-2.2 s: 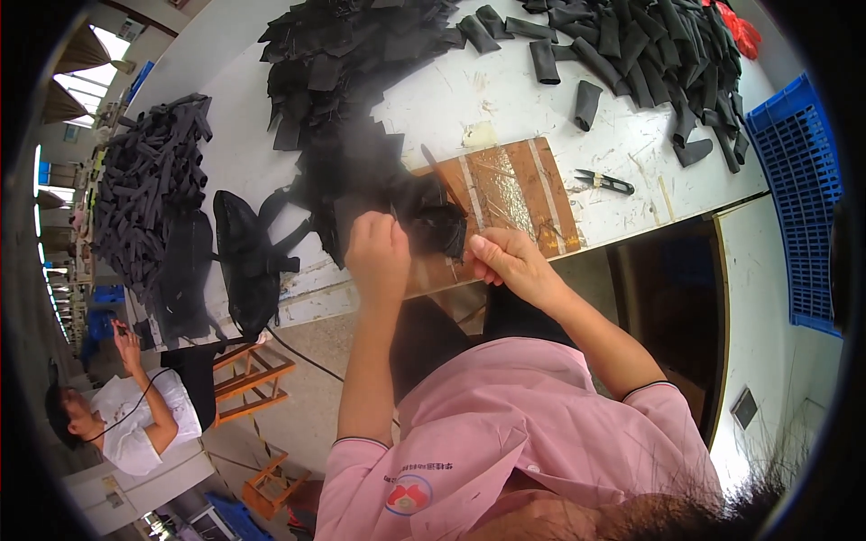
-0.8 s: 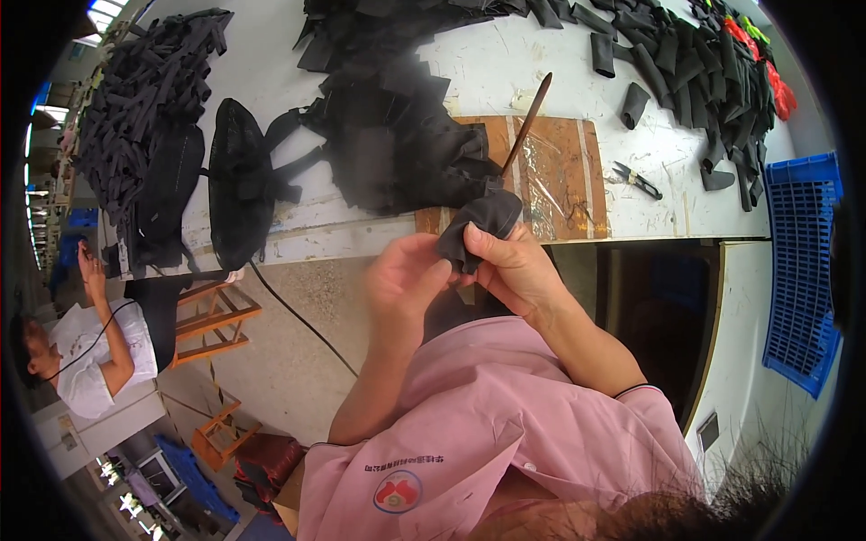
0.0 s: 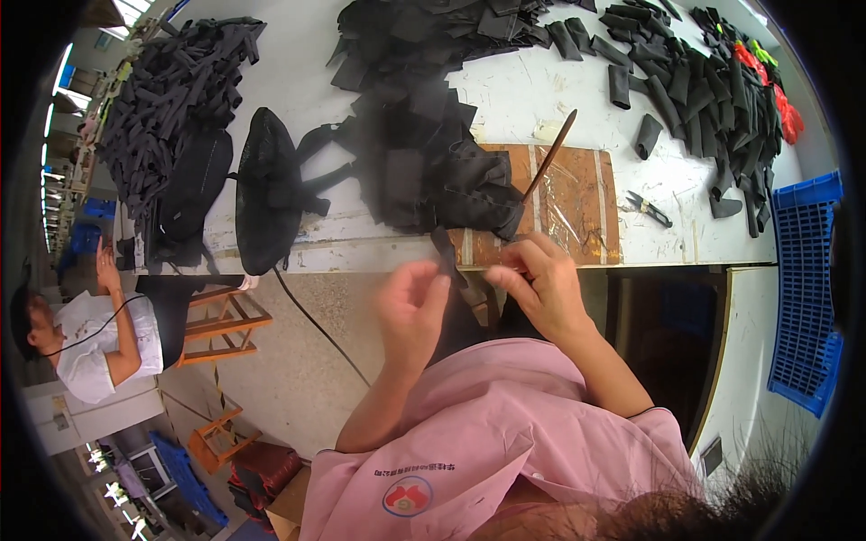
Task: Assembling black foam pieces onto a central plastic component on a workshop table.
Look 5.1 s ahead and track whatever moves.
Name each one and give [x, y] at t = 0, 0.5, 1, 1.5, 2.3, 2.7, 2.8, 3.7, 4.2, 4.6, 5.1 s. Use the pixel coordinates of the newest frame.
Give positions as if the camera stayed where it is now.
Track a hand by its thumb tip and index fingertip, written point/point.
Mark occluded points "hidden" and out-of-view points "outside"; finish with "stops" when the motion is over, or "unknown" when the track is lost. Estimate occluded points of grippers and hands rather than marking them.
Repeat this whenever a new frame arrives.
black fabric sleeve: [449, 260] [471, 263] [480, 257] [505, 287] [501, 291] [495, 393] [520, 431] [533, 167] [539, 167] [514, 147] [545, 174]
left hand: [448, 278]/[444, 273] [454, 273]/[448, 259] [468, 256]/[461, 235] [496, 301]/[509, 252] [493, 289]/[494, 281] [484, 391]/[521, 356] [491, 431]/[548, 394] [537, 160]/[539, 142] [529, 161]/[524, 132] [502, 166]/[506, 143] [573, 181]/[567, 168]
right hand: [489, 274]/[507, 263] [489, 271]/[488, 259] [497, 258]/[498, 263] [517, 258]/[512, 260] [510, 277]/[509, 284] [506, 336]/[500, 346] [523, 362]/[514, 367] [540, 145]/[533, 168] [544, 149]/[539, 164] [532, 185]/[544, 158] [538, 191]/[544, 197]

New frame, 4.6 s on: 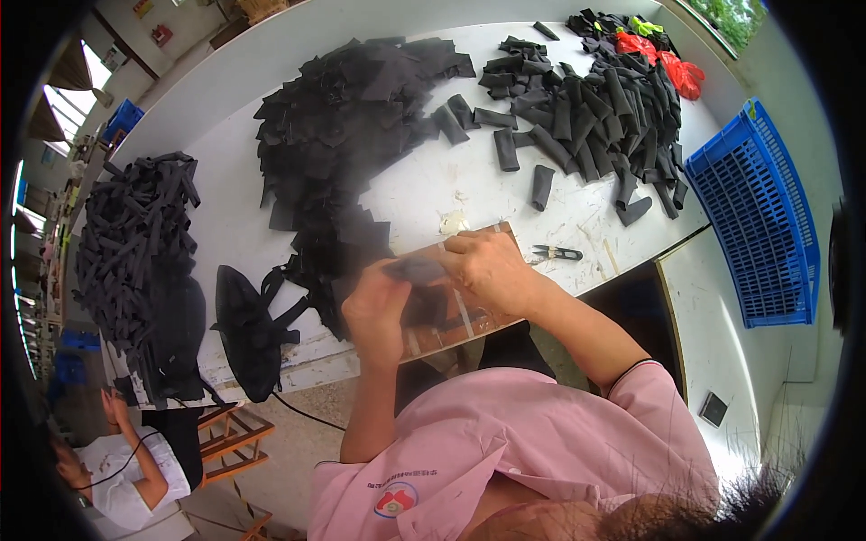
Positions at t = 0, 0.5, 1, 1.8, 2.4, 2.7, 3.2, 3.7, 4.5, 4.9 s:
black fabric sleeve: [417, 270] [448, 277] [456, 276] [442, 256] hidden hidden hidden hidden hidden hidden
left hand: [412, 288]/[409, 272] [468, 279]/[461, 270] [447, 274]/[451, 263] [407, 256]/[411, 254] [340, 201]/[336, 204] [323, 194]/[314, 189] [379, 250]/[367, 246] [334, 229]/[322, 229] [389, 228]/[368, 228] [350, 210]/[350, 210]
right hand: [438, 294]/[443, 267] [447, 290]/[455, 290] [445, 289]/[457, 287] [459, 262]/[464, 264] [513, 264]/[502, 287] [498, 271]/[491, 294] [495, 290]/[499, 293] stops

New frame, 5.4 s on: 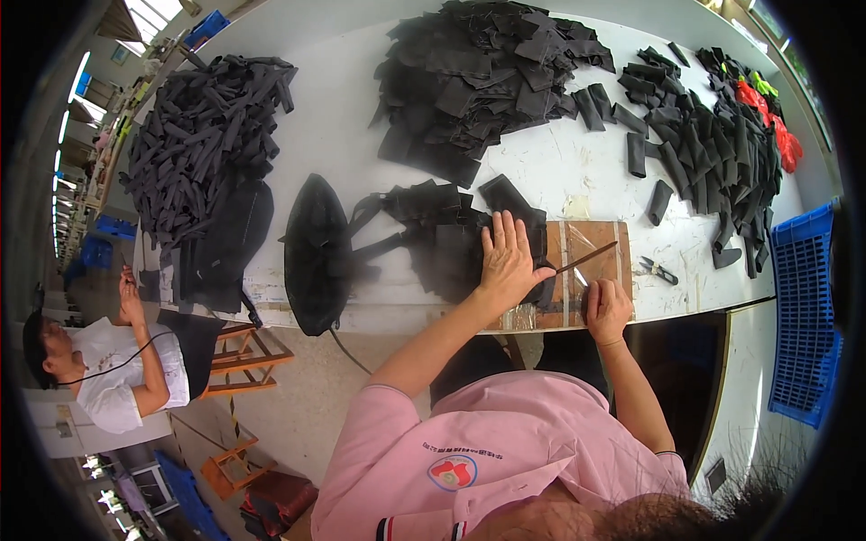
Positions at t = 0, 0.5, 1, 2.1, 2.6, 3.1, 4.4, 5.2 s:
black fabric sleeve: hidden hidden hidden [541, 318] [552, 326] [546, 310] [566, 319] [565, 243]
left hand: [552, 263]/[515, 220] [476, 171]/[465, 163] [440, 165]/[437, 162] [526, 307]/[528, 311] [550, 326]/[547, 323] [546, 326]/[542, 308] [566, 329]/[571, 305] [557, 248]/[557, 230]
right hand: [596, 284]/[598, 286] [593, 286]/[595, 289] [593, 287]/[596, 289] [550, 332]/[554, 319] [556, 337]/[563, 329] [559, 319]/[560, 318] [585, 316]/[582, 321] [583, 242]/[580, 262]

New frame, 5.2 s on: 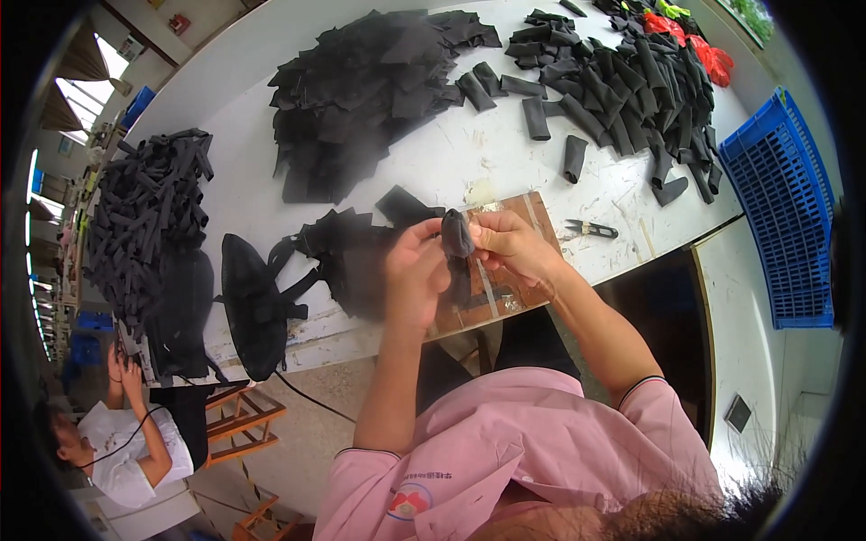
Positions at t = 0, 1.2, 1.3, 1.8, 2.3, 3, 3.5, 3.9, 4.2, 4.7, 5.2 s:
black fabric sleeve: [456, 234] [478, 227] [460, 232] [571, 86] [550, 152] stops
black fabric sleeve: hidden hidden hidden hidden [385, 163] [460, 292] [486, 300] [480, 310] [480, 317] [466, 307] [455, 292]
left hand: [443, 242]/[440, 224] [464, 229]/[459, 205] [431, 227]/[433, 211] [389, 195]/[378, 194] [360, 181]/[349, 184] [439, 315]/[438, 310] [439, 326]/[442, 321] [446, 308]/[455, 318] [467, 318]/[467, 318] [460, 315]/[454, 309] [443, 305]/[440, 293]
right hand: [470, 227]/[476, 249] [473, 256]/[484, 253] [471, 252]/[485, 249] [549, 121]/[527, 165] [528, 277]/[519, 290] [458, 304]/[458, 307] [478, 314]/[486, 311] [502, 319]/[495, 307] [488, 335]/[488, 306] [481, 313]/[480, 306] [471, 303]/[474, 313]

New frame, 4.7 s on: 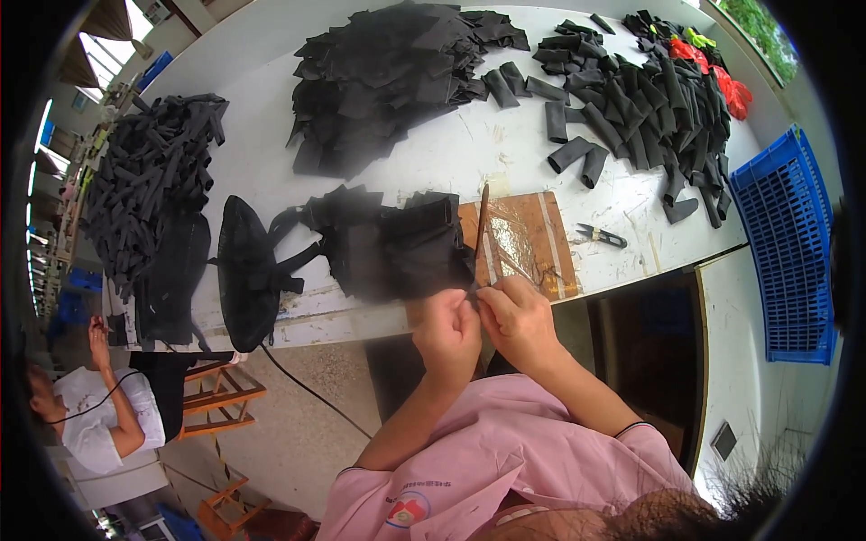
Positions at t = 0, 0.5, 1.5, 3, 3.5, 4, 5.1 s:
black fabric sleeve: [472, 295] [464, 276] [480, 277] [457, 203] [488, 211] [475, 207] [490, 215]
left hand: [465, 303]/[460, 295] [449, 290]/[448, 276] [470, 285]/[449, 268] [448, 207]/[457, 198] [469, 215]/[471, 200] [491, 211]/[490, 194] [491, 207]/[491, 196]
right hand: [488, 303]/[487, 295] [480, 289]/[481, 301] [495, 277]/[493, 290] [478, 187]/[484, 213] [505, 193]/[498, 200] [483, 237]/[496, 233] [479, 246]/[489, 247]

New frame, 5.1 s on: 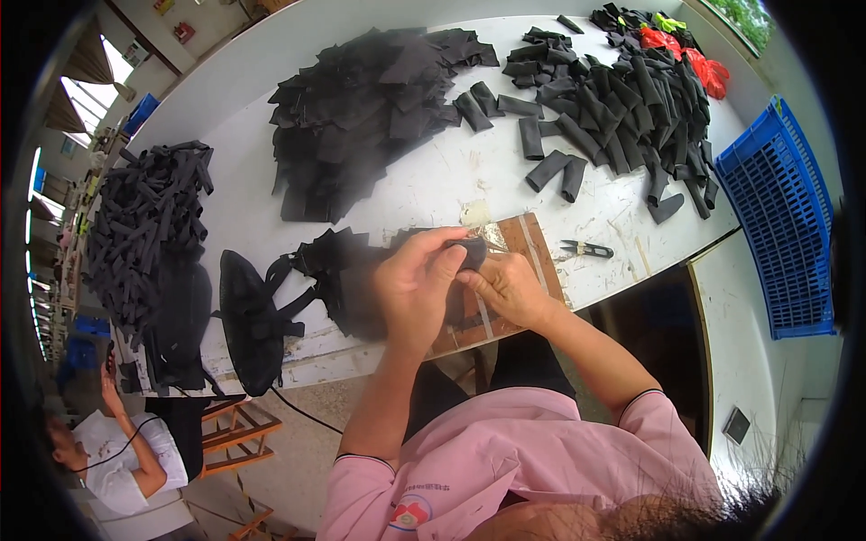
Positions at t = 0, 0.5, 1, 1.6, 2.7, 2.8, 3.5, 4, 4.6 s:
black fabric sleeve: [465, 253] [445, 261] [448, 263] [460, 240] [478, 208] [478, 210] stops
left hand: [463, 250]/[462, 239] [421, 248]/[427, 229] [442, 243]/[441, 240] [446, 253]/[437, 235] [394, 323]/[374, 312] [396, 323]/[376, 311] [396, 321]/[379, 307] [404, 318]/[388, 302] [402, 322]/[385, 315]
right hand: [459, 282]/[471, 280] [454, 284]/[475, 281] [453, 278]/[478, 269] [470, 258]/[477, 261] [479, 238]/[489, 251] [478, 237]/[486, 249] [482, 235]/[492, 250] [479, 239]/[492, 257] [480, 243]/[491, 257]

